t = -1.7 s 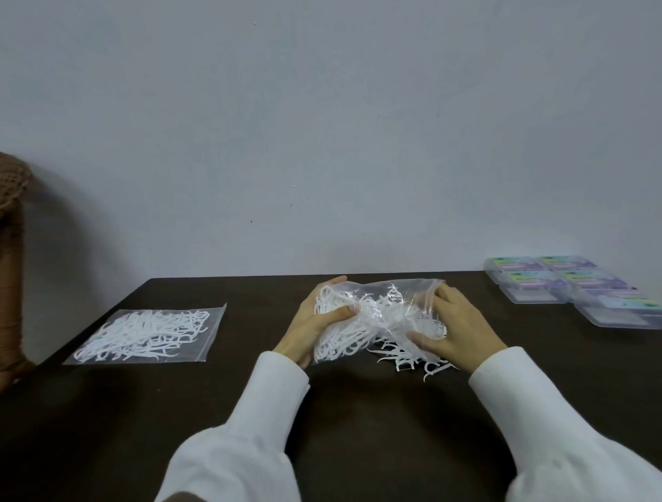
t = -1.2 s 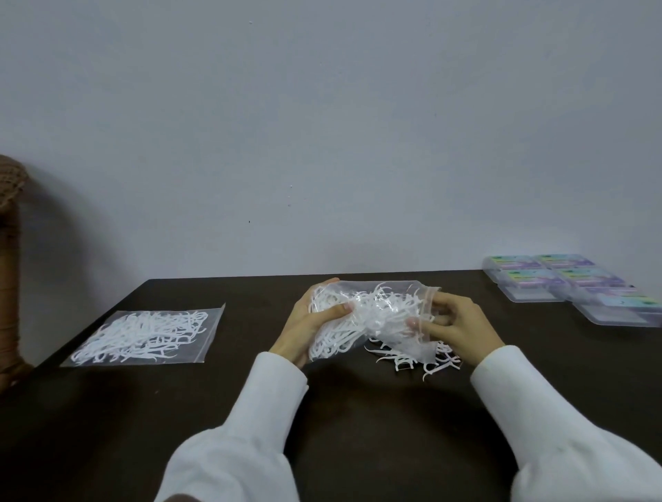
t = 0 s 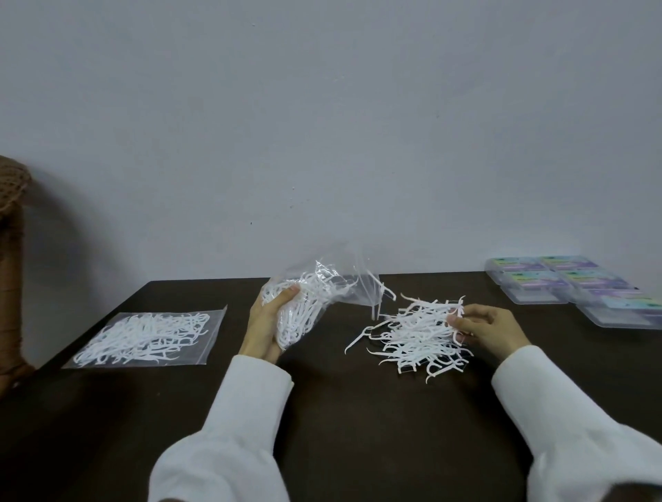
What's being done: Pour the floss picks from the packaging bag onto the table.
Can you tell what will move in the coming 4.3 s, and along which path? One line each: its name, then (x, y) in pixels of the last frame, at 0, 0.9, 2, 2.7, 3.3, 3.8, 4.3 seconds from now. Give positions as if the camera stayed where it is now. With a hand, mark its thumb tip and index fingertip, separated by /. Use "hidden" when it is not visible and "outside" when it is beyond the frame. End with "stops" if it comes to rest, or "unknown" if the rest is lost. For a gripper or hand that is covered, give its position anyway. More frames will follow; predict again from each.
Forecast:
clear plastic zip bag: (323, 292) (374, 313) (398, 311) (412, 322) (364, 292) (333, 283) (341, 279)
bunch of white floss picks: (419, 335) (412, 350) (412, 350) (397, 335) (411, 335) (413, 338) (407, 345)
left hand: (300, 288)/(293, 278) (361, 331)/(349, 289) (348, 341)/(358, 289) (371, 341)/(368, 287) (335, 322)/(320, 272) (313, 308)/(290, 264) (322, 309)/(300, 265)
right hand: (443, 321)/(448, 316) (417, 314)/(411, 303) (406, 321)/(395, 292) (401, 327)/(401, 316) (431, 308)/(432, 302) (433, 316)/(432, 310) (419, 323)/(417, 312)

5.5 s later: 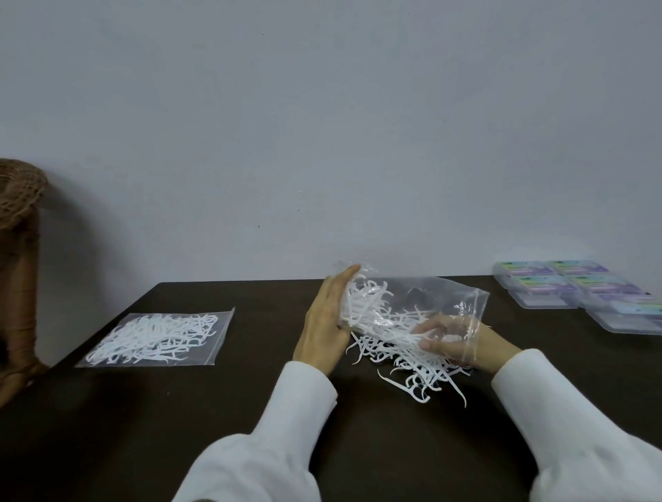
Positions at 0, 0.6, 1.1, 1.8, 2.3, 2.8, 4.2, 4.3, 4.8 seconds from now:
clear plastic zip bag: (412, 311) (410, 309) (391, 296) (331, 269) (377, 274) (396, 294) (389, 300) (388, 298) (367, 286)
left hand: (338, 325)/(361, 265) (336, 324)/(358, 260) (324, 315)/(333, 255) (281, 312)/(270, 253) (323, 314)/(320, 251) (319, 314)/(336, 243) (385, 331)/(346, 265) (389, 333)/(351, 268) (377, 316)/(332, 273)
right hand: (406, 350)/(410, 332) (410, 342)/(405, 331) (421, 335)/(411, 322) (435, 323)/(430, 313) (452, 293)/(451, 291) (420, 321)/(409, 296) (424, 310)/(419, 312) (422, 308)/(417, 310) (440, 291)/(428, 293)

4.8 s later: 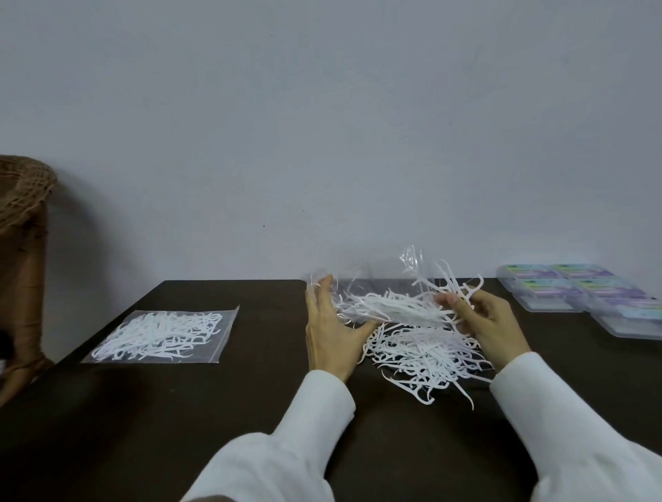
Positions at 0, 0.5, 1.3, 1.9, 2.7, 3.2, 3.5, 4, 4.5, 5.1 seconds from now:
clear plastic zip bag: (372, 287) (351, 280) (350, 280) (363, 284) (385, 294) (370, 284) (358, 278) (349, 273) (370, 284) (374, 285)
bunch of white floss picks: (424, 342) (423, 347) (420, 350) (423, 353) stops
left hand: (382, 317)/(337, 273) (357, 303)/(311, 272) (358, 303)/(312, 271) (365, 312)/(323, 274) (387, 324)/(345, 268) (369, 314)/(328, 270) (359, 307)/(316, 270) (351, 301)/(305, 272) (372, 313)/(329, 273) (374, 316)/(333, 271)
right hand: (445, 293)/(433, 295) (458, 295)/(448, 296) (426, 337)/(430, 327) (449, 304)/(445, 298) (431, 321)/(429, 313) (453, 300)/(453, 296) (469, 296)/(468, 291) (457, 313)/(456, 307) (430, 325)/(432, 303) (450, 295)/(437, 296)

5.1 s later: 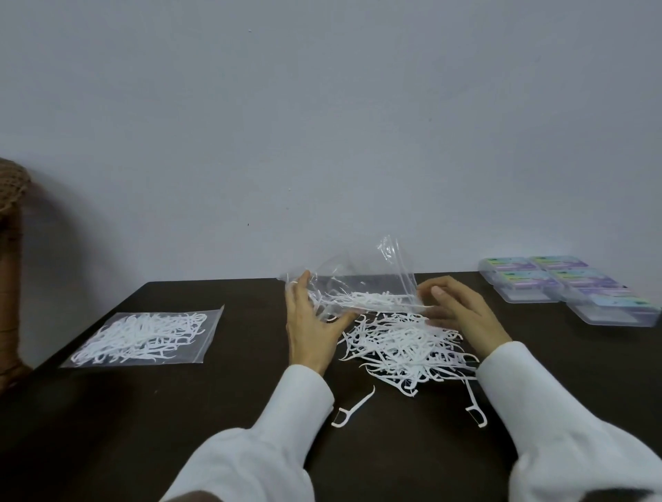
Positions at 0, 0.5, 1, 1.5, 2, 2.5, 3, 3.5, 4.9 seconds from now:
clear plastic zip bag: (357, 281) (386, 303) (381, 295) (341, 280) (331, 271) (351, 279) (349, 280) (341, 275) (380, 301)
left hand: (357, 311)/(316, 267) (377, 324)/(341, 256) (373, 319)/(334, 253) (343, 307)/(299, 258) (329, 301)/(287, 262) (349, 308)/(308, 262) (349, 306)/(304, 261) (340, 303)/(298, 264) (362, 321)/(340, 258)
right hand: (430, 288)/(417, 290) (400, 332)/(402, 319) (412, 315)/(406, 310) (427, 310)/(422, 314) (422, 337)/(417, 317) (416, 309)/(416, 296) (429, 299)/(428, 297) (457, 308)/(451, 297) (407, 322)/(398, 304)

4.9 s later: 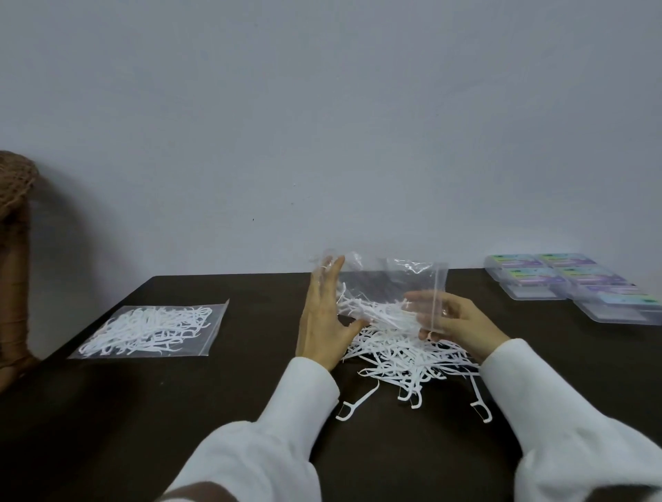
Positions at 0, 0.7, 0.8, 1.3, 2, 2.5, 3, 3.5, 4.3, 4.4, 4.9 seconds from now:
clear plastic zip bag: (385, 296) (381, 279) (380, 279) (377, 276) (388, 264) (386, 273) (383, 265) (346, 253) (340, 247) (354, 250) (364, 259)
bunch of white floss picks: (408, 350) (408, 350) (408, 350) (408, 350) (408, 350) (408, 350) (396, 342) (401, 343) (398, 348) stops
left hand: (367, 316)/(345, 253) (328, 286)/(309, 276) (330, 289)/(312, 274) (305, 265)/(300, 252) (346, 271)/(341, 236) (353, 276)/(354, 258) (360, 272)/(358, 243) (318, 262)/(316, 239) (320, 265)/(317, 239) (332, 271)/(330, 243) (341, 273)/(340, 244)
right hand: (413, 317)/(403, 299) (412, 317)/(406, 298) (412, 318)/(404, 300) (411, 332)/(398, 307) (416, 328)/(393, 297) (419, 332)/(392, 301) (406, 306)/(389, 312) (411, 313)/(400, 307) (405, 303)/(393, 288) (407, 295)/(390, 284) (396, 332)/(395, 339)

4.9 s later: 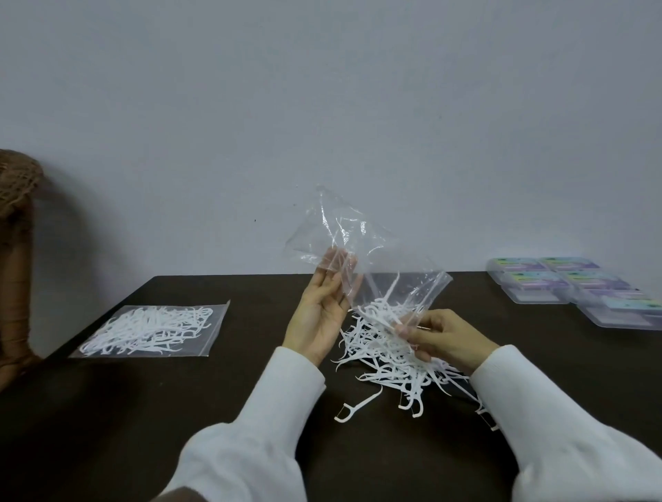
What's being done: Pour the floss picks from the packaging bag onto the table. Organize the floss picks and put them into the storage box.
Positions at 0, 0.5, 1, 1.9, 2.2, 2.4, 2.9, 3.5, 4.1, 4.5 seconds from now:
clear plastic zip bag: (366, 261) (351, 252) (348, 263) (392, 292) (402, 303) (393, 309) (285, 336) (87, 434) (59, 432) (53, 437)
left hand: (342, 274)/(342, 245) (327, 269)/(325, 242) (330, 276)/(326, 252) (339, 296)/(320, 255) (356, 318)/(359, 283) (351, 338)/(341, 280) (248, 375)/(234, 286) (15, 438)/(34, 368) (90, 420)/(85, 379) (122, 394)/(121, 358)
right hand: (398, 335)/(396, 342) (404, 315)/(400, 323) (406, 311)/(408, 294) (449, 300)/(439, 270) (457, 300)/(450, 256) (453, 296)/(442, 256) (357, 322)/(354, 280) (159, 412)/(185, 365) (120, 425)/(125, 391) (162, 388)/(158, 367)

